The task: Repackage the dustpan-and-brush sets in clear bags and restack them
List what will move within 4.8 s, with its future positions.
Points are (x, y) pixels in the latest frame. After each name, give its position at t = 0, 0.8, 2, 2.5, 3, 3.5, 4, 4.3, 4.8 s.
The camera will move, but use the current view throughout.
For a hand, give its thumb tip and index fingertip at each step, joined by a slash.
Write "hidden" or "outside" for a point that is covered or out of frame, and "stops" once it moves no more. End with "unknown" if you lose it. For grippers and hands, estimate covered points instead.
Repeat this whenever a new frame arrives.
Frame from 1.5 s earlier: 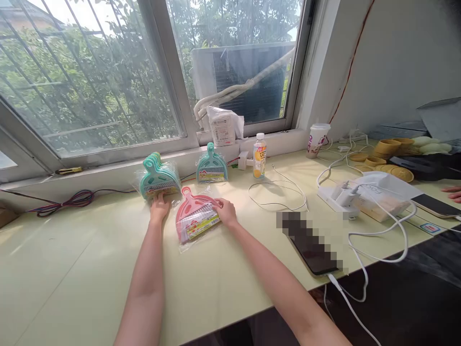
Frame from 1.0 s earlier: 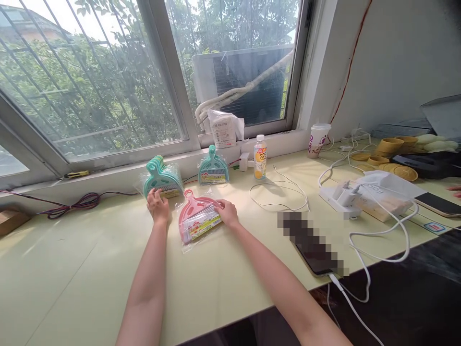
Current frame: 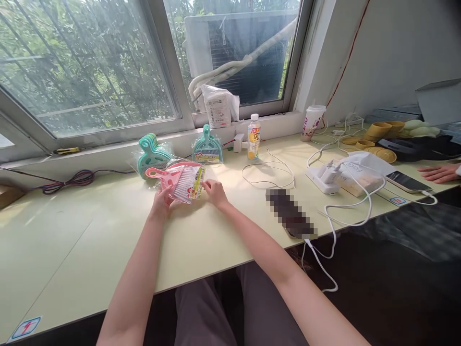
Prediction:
pink dustpan: (180, 181) (195, 182) (215, 171) (191, 186) (203, 193) (211, 193) (200, 191) (193, 190) (184, 201)
pink hand brush: (176, 180) (189, 181) (210, 169) (187, 184) (199, 191) (202, 192) (198, 188) (195, 188) (227, 192)
colorful paper label card: (197, 183) (205, 184) (223, 175) (242, 168) (261, 178) stops
clear plastic bag: (180, 182) (187, 182) (131, 203) stops
left hand: (173, 186)/(172, 180) (180, 186)/(183, 177) (158, 181)/(149, 176) (175, 183)/(177, 178) (188, 182)/(195, 182) (193, 181)/(200, 177) (191, 186)/(192, 178) (191, 186)/(191, 176) (168, 192)/(171, 193)
right hand: (201, 181)/(202, 188) (206, 182)/(209, 183) (222, 175)/(227, 176) (244, 166)/(234, 175) (204, 177)/(204, 182) (207, 177)/(206, 184) (198, 180)/(202, 183) (196, 183)/(200, 184) (224, 183)/(226, 182)

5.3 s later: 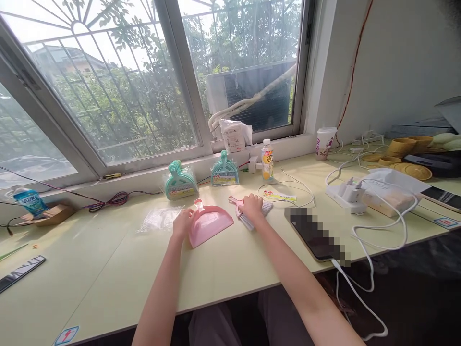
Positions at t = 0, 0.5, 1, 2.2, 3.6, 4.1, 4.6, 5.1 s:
pink dustpan: (209, 224) (218, 217) (237, 218) (236, 218) (224, 210) (217, 209) (215, 209) (213, 200)
pink hand brush: (246, 212) (233, 214) (232, 217) (233, 218) (220, 208) (214, 207) (211, 207) (208, 199)
colorful paper label card: (279, 196) (279, 196) (279, 196) (279, 196) (279, 196) (276, 197) (272, 197) (221, 199)
left hand: (197, 211)/(195, 216) (206, 215)/(202, 225) (215, 218)/(216, 213) (210, 218)/(216, 218) (217, 209)/(216, 201) (211, 208)/(210, 202) (209, 208)/(207, 203) (210, 205)/(210, 198)
right hand: (241, 205)/(245, 202) (230, 206)/(232, 205) (226, 214)/(227, 213) (224, 219)/(226, 216) (257, 193)/(257, 185) (260, 196)/(258, 198) (257, 197)/(254, 199) (211, 213)/(209, 215)

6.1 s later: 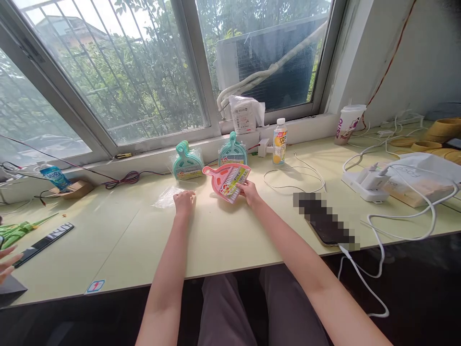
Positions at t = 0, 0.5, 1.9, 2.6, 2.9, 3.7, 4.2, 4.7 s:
pink hand brush: (223, 178) (223, 181) (218, 176) (219, 176) (216, 176) (216, 173) (216, 174) (220, 168)
colorful paper label card: (236, 184) (237, 185) (231, 182) (232, 180) (229, 182) (228, 181) (226, 181) (231, 178)
clear plastic bag: (169, 197) (195, 192) (193, 172) (199, 171) (203, 171) (213, 175) (216, 177) (222, 175)
left hand: (194, 198)/(198, 196) (206, 196)/(203, 194) (190, 178)/(192, 175) (203, 189)/(207, 183) (209, 189)/(210, 176) (221, 191)/(223, 181) (228, 197)/(232, 188) (221, 187)/(222, 178)

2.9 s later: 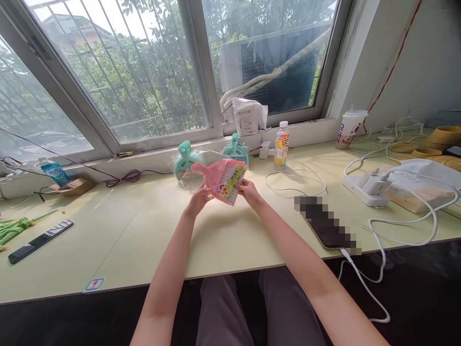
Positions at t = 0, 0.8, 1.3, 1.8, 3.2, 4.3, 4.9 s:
pink dustpan: (223, 180) (223, 176) (223, 178) (228, 173) (215, 186) (224, 179) (188, 176)
pink hand brush: (218, 177) (218, 173) (218, 174) (223, 168) (211, 181) (222, 174) (186, 172)
colorful paper label card: (232, 183) (231, 182) (230, 182) (234, 179) (218, 193) (224, 185) (187, 182)
clear plastic bag: (207, 171) (217, 175) (220, 177) (226, 175) (215, 188) (224, 181) (187, 178)
left hand: (212, 189)/(213, 176) (223, 191)/(225, 181) (230, 198)/(234, 189) (224, 188)/(225, 179) (205, 190)/(208, 183) (217, 195)/(214, 186) (180, 188)/(179, 185)
right hand: (232, 183)/(233, 180) (230, 184)/(233, 180) (231, 182)/(234, 179) (234, 180)/(237, 178) (238, 188)/(234, 182) (241, 181)/(241, 176) (208, 182)/(202, 175)

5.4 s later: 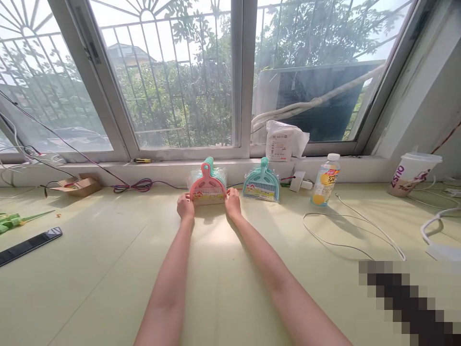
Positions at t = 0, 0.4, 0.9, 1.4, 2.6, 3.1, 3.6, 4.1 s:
teal dustpan: (261, 184) (261, 184) (262, 182) (255, 183) (241, 217) (262, 224) (259, 223) (258, 231)
teal hand brush: (262, 180) (262, 180) (262, 178) (254, 178) (236, 213) (255, 221) (254, 221) (253, 231)
colorful paper label card: (260, 193) (260, 193) (259, 192) (255, 195) (251, 229) (275, 234) (274, 232) (275, 239)
clear plastic bag: (261, 185) (261, 185) (261, 184) (256, 186) (243, 221) (262, 226) (254, 221) (232, 215)
left hand: (191, 198)/(191, 195) (197, 198)/(187, 191) (201, 195)/(194, 188) (238, 190)/(236, 185) (234, 220)/(229, 215) (249, 233)/(252, 232) (234, 226)/(233, 223) (232, 222)/(228, 223)
right hand: (227, 196)/(226, 194) (243, 186)/(248, 184) (274, 193)/(275, 194) (275, 189)/(273, 187) (264, 226)/(261, 235) (274, 225)/(276, 220) (275, 223)/(276, 218) (270, 227)/(270, 221)

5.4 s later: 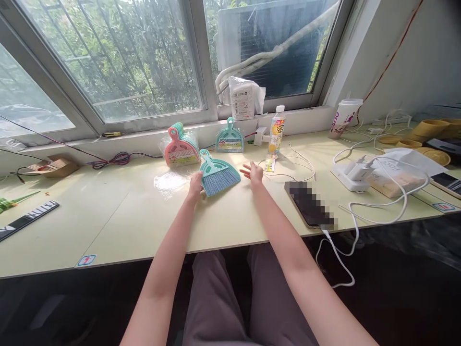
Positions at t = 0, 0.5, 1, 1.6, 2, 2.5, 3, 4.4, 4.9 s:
teal dustpan: (218, 176) (226, 181) (213, 179) (204, 185) (203, 186) (211, 184) (240, 185) (233, 177) (222, 173)
teal hand brush: (215, 174) (222, 177) (246, 167) (244, 184) (243, 184) (250, 182) (235, 182) (227, 176) (219, 171)
left hand: (203, 170)/(202, 179) (213, 173)/(212, 182) (194, 176)/(198, 181) (185, 182)/(187, 180) (181, 178)/(183, 178) (192, 182)/(192, 186) (228, 186)/(224, 193) (219, 173)/(219, 165) (210, 170)/(213, 171)
right hand: (252, 160)/(247, 162) (231, 167)/(227, 172) (247, 154)/(244, 162) (239, 176)/(241, 176) (244, 169)/(244, 170) (246, 176)/(249, 174) (231, 179)/(232, 178) (226, 167)/(228, 166) (259, 171)/(260, 167)

